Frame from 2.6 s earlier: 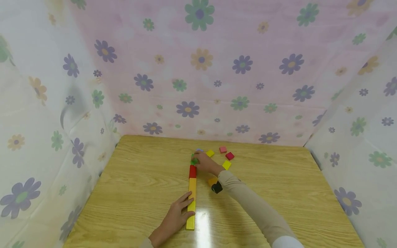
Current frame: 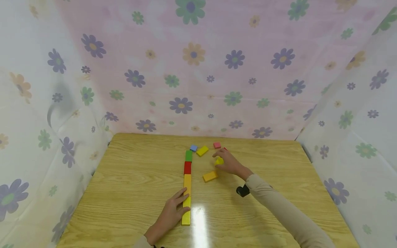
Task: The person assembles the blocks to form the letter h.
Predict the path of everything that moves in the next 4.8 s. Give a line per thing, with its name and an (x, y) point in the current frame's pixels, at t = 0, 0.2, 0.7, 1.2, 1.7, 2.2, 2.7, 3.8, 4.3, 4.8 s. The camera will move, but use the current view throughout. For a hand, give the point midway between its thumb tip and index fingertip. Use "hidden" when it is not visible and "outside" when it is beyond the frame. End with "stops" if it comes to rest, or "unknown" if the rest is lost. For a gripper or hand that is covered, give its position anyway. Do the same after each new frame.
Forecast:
yellow rectangular block: (219, 161) (219, 162) (219, 163) (220, 161) (221, 162) (224, 166) (222, 176) (220, 189) (218, 196) (216, 202)
right hand: (218, 162) (219, 164) (222, 165) (222, 163) (223, 164) (227, 169) (225, 179) (222, 193) (221, 200) (218, 206)

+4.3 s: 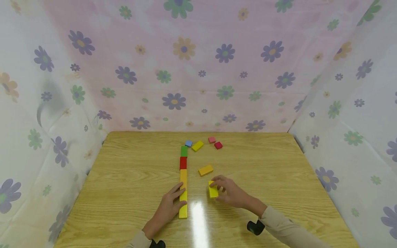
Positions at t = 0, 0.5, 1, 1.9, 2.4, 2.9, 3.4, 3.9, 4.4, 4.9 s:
yellow rectangular block: (213, 189) (211, 195) (209, 202) (211, 207) stops
right hand: (216, 193) (213, 199) (211, 206) (213, 212) (213, 212) (214, 212) (214, 212) (214, 212) (214, 212) (216, 201)

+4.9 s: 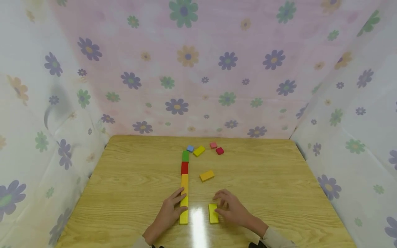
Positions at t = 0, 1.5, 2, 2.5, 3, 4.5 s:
right hand: (217, 206) (211, 166) (208, 159) (204, 154) stops

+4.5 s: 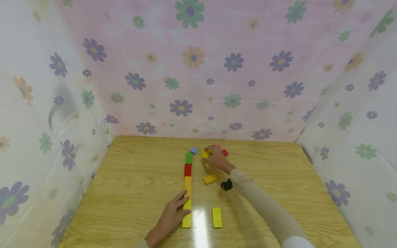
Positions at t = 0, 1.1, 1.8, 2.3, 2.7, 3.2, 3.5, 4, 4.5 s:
yellow rectangular block: (205, 154) (208, 160) (210, 166) (213, 172) (214, 177) (215, 181) (216, 184) (216, 188) (216, 192)
right hand: (207, 155) (210, 162) (212, 168) (214, 174) (215, 179) (216, 184) (217, 187) (218, 192) (218, 195)

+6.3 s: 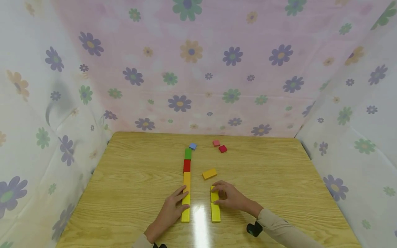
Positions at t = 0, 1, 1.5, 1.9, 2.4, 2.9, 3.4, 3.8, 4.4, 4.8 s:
right hand: (216, 198) (215, 201) (216, 198) (216, 199) (218, 192) (218, 180) (218, 175) (215, 176) (212, 177) (208, 177)

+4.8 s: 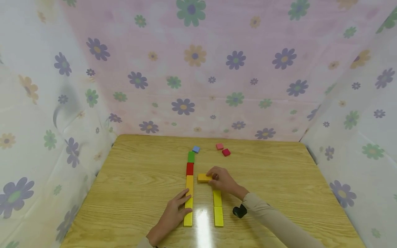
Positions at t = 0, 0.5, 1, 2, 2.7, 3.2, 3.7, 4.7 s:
small blue square block: (196, 149) (196, 149) (196, 149) (196, 149) (196, 149) (196, 149) (196, 150) (205, 154)
right hand: (211, 180) (208, 180) (207, 180) (206, 170) (205, 158) (201, 149) (200, 152) (210, 155)

